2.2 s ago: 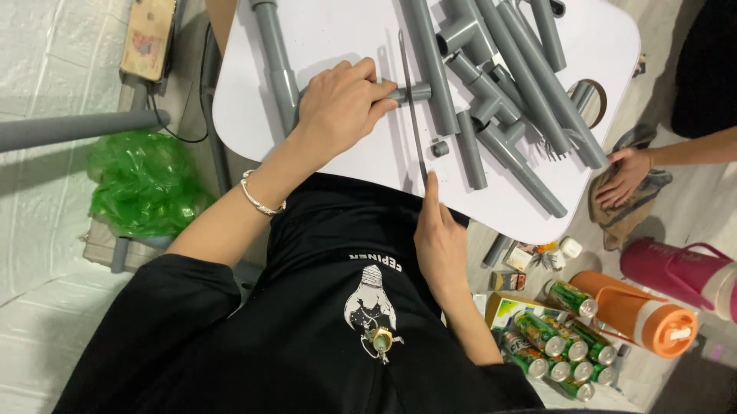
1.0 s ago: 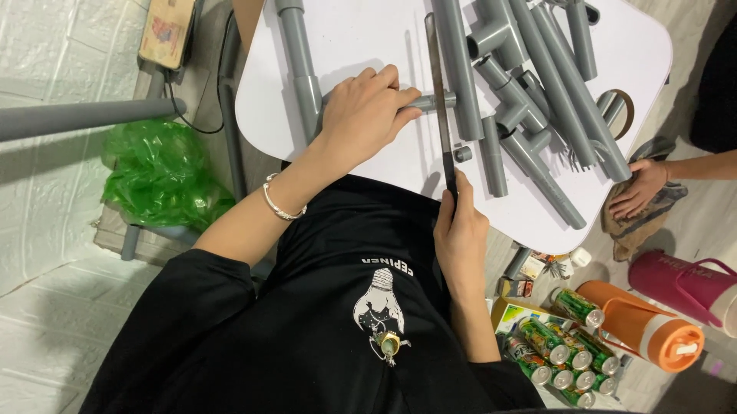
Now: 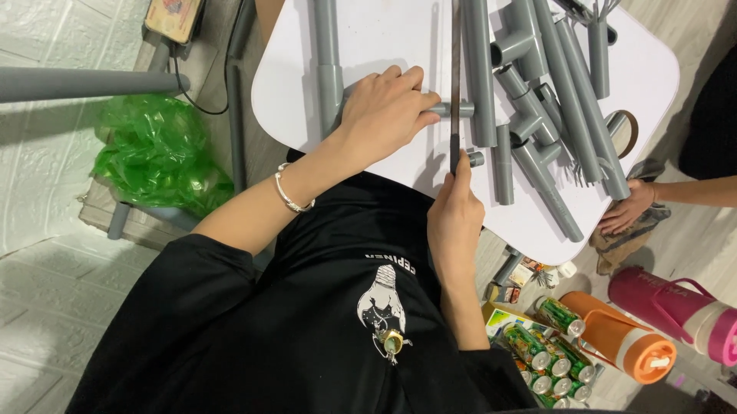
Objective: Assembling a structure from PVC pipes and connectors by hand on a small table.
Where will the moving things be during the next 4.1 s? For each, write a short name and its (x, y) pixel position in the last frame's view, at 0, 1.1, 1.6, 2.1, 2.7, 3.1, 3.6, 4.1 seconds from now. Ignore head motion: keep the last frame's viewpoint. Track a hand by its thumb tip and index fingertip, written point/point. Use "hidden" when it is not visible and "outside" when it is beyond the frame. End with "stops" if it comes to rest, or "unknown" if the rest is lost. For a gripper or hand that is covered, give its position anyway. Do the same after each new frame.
grey PVC pipe assembly with blue and red tap: (330, 90) (327, 93) (326, 89) (323, 82) (321, 71) (331, 68) stops
long thin knife with black handle: (455, 101) (454, 134) (453, 112) (453, 114) (453, 139) (453, 137) (446, 105) (442, 97)
left hand: (431, 113)/(426, 104) (433, 96)/(435, 85) (432, 103)/(431, 91) (431, 102)/(432, 88) (428, 105)/(423, 89) (436, 109)/(429, 90) stops
right hand: (449, 181)/(464, 152) (449, 214)/(461, 181) (455, 189)/(462, 159) (456, 196)/(465, 163) (462, 229)/(462, 189) (460, 229)/(467, 175) (438, 206)/(454, 143) (433, 197)/(449, 138)

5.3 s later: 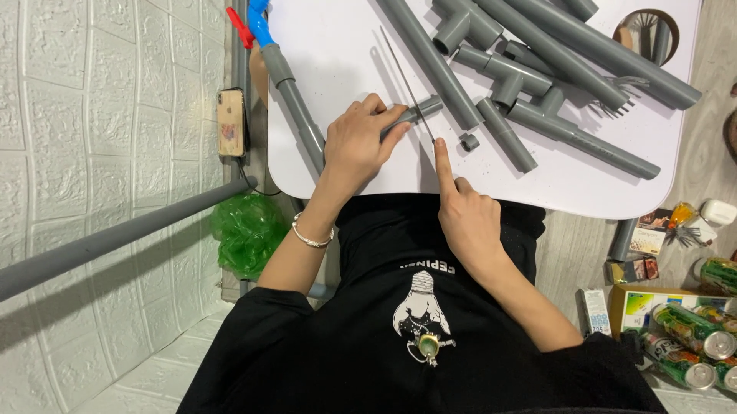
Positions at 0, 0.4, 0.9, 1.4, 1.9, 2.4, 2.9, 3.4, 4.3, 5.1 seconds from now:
grey PVC pipe assembly with blue and red tap: (309, 135) (311, 138) (312, 136) (313, 138) (313, 136) (315, 134) (318, 135) (321, 126) (319, 131) (316, 130)
long thin knife with black handle: (416, 106) (417, 111) (422, 117) (429, 123) (416, 91) (434, 122) (425, 108) stops
left hand: (406, 131)/(404, 121) (407, 129)/(406, 117) (408, 125)/(406, 113) (409, 125)/(407, 111) (407, 121)/(404, 113) (409, 119)/(405, 110) (413, 130)/(412, 117) (417, 130)/(415, 118) (418, 127)/(416, 115) (412, 117)/(405, 111)
right hand: (458, 206)/(442, 155) (460, 199)/(439, 143) (465, 212)/(445, 155) (473, 220)/(451, 163) (465, 183)/(445, 127) (475, 219)/(459, 164) (466, 196)/(446, 144) (465, 202)/(448, 145) (471, 197)/(453, 142) (471, 197)/(456, 144)

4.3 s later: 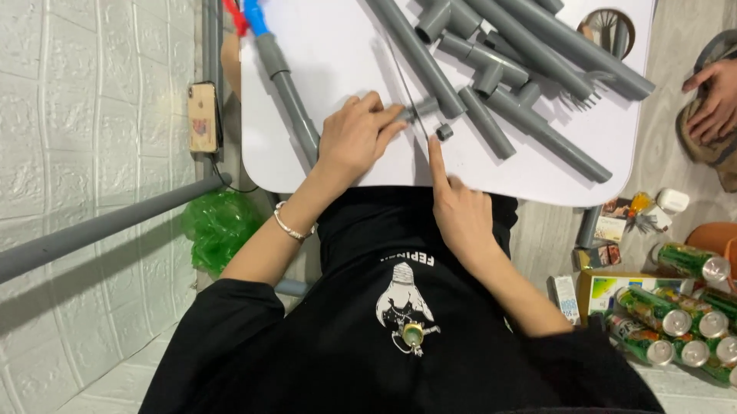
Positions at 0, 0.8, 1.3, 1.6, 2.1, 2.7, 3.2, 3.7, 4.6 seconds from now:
grey PVC pipe assembly with blue and red tap: (302, 125) (298, 124) (298, 122) (299, 126) (294, 118) (302, 118) (301, 118) (281, 97) (266, 84)
long thin knife with black handle: (415, 109) (412, 104) (418, 118) (410, 102) (416, 120) (409, 98) (415, 120) (411, 105) (446, 88)
left hand: (401, 123)/(398, 112) (395, 112)/(389, 106) (391, 104)/(385, 92) (391, 106)/(385, 97) (388, 101)/(386, 91) (396, 114)/(397, 103) (403, 122)/(396, 109) (374, 107)/(364, 80) (378, 93)/(363, 83)
right hand: (452, 192)/(435, 138) (452, 192)/(438, 139) (454, 213)/(443, 160) (448, 192)/(435, 139) (451, 213)/(440, 161) (444, 186)/(434, 133) (455, 205)/(431, 151) (439, 168)/(435, 147) (460, 151)/(465, 128)

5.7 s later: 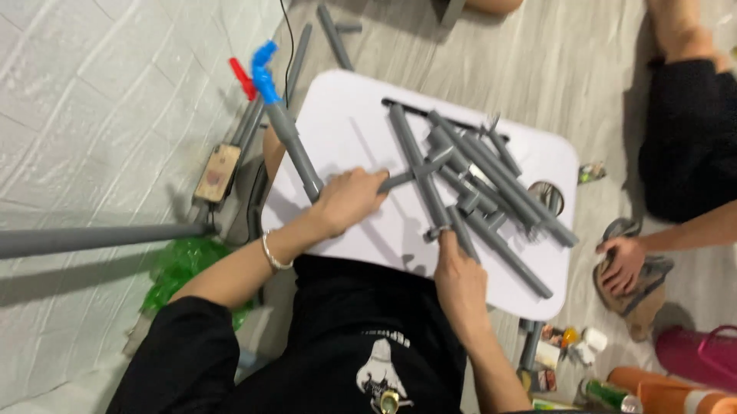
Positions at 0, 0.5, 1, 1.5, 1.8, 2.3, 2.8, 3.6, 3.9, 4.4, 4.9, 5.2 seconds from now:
grey PVC pipe assembly with blue and red tap: (306, 173) (299, 184) (291, 176) (296, 173) (300, 181) (283, 176) (274, 172) (292, 183) (289, 182) (280, 173) (299, 180) (303, 174)
long thin knife with black handle: (433, 204) (426, 195) (422, 197) (418, 189) (419, 188) (409, 183) (415, 192) (416, 189) (409, 182) (420, 206) (426, 204) (432, 194)
left hand: (382, 197)/(380, 187) (380, 207)/(379, 193) (377, 202)/(373, 187) (376, 201)/(372, 194) (380, 208)/(375, 201) (370, 197)/(362, 194) (362, 183)/(353, 180) (378, 209)/(373, 201) (373, 200)/(363, 206) (364, 188)/(360, 183) (376, 193)/(371, 206) (383, 202)/(380, 205)
right hand: (447, 250)/(442, 240) (440, 232)/(440, 240) (437, 239)/(440, 245) (435, 234)/(439, 242) (430, 227)/(435, 234) (433, 230)/(438, 236) (437, 234)/(443, 241) (434, 234)/(438, 235) (433, 233)/(437, 240) (448, 251)/(448, 257) (441, 245)/(445, 257) (445, 236)/(450, 248)

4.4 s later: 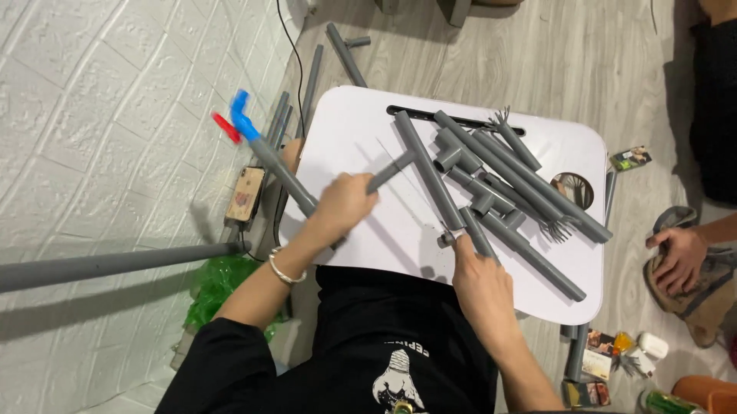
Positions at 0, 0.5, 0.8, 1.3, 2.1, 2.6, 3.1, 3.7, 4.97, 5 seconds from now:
grey PVC pipe assembly with blue and red tap: (295, 189) (312, 193) (315, 187) (308, 194) (322, 197) (301, 184) (324, 201) (301, 204) (310, 202) (315, 202)
long thin knife with black handle: (431, 209) (435, 207) (440, 196) (438, 200) (437, 191) (437, 203) (436, 190) (425, 200) (430, 190) (427, 190)
left hand: (375, 196)/(371, 192) (386, 200)/(382, 213) (393, 208)/(391, 211) (387, 207)/(382, 212) (401, 215)/(395, 222) (379, 196)/(370, 201) (406, 226)/(404, 221) (379, 210)/(371, 218) (390, 216)/(384, 216) (395, 220)/(389, 221)
right hand: (462, 253)/(463, 259) (454, 247)/(459, 259) (456, 238)/(463, 249) (450, 238)/(459, 251) (447, 223)/(454, 234) (457, 236)/(465, 248) (457, 231)/(459, 230) (458, 246)/(460, 253) (449, 235)/(453, 242) (448, 231)/(452, 238)

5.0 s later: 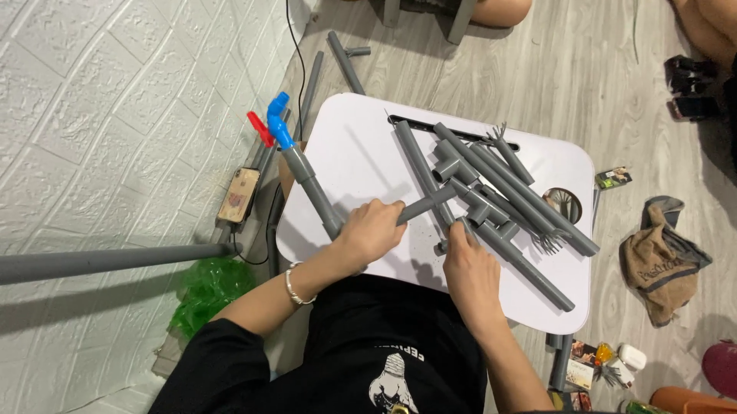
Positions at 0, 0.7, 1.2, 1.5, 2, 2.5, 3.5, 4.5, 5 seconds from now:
long thin knife with black handle: (433, 193) (436, 206) (428, 204) (436, 204) (431, 205) (422, 197) (422, 208) (422, 222) (424, 219)
left hand: (399, 222)/(393, 223) (396, 218)/(389, 225) (397, 233)/(390, 228) (395, 230)/(388, 234) (390, 201)/(375, 215) (387, 205)/(371, 218) (406, 230)/(389, 233) (398, 223)/(377, 235) (407, 232)/(392, 224)
right hand: (452, 235)/(456, 242) (453, 239)/(457, 251) (450, 241)/(452, 253) (451, 247)/(455, 235) (463, 246)/(464, 258) (458, 239)/(461, 254) (439, 247)/(446, 259) (458, 296)/(443, 246) (455, 290)/(442, 244)

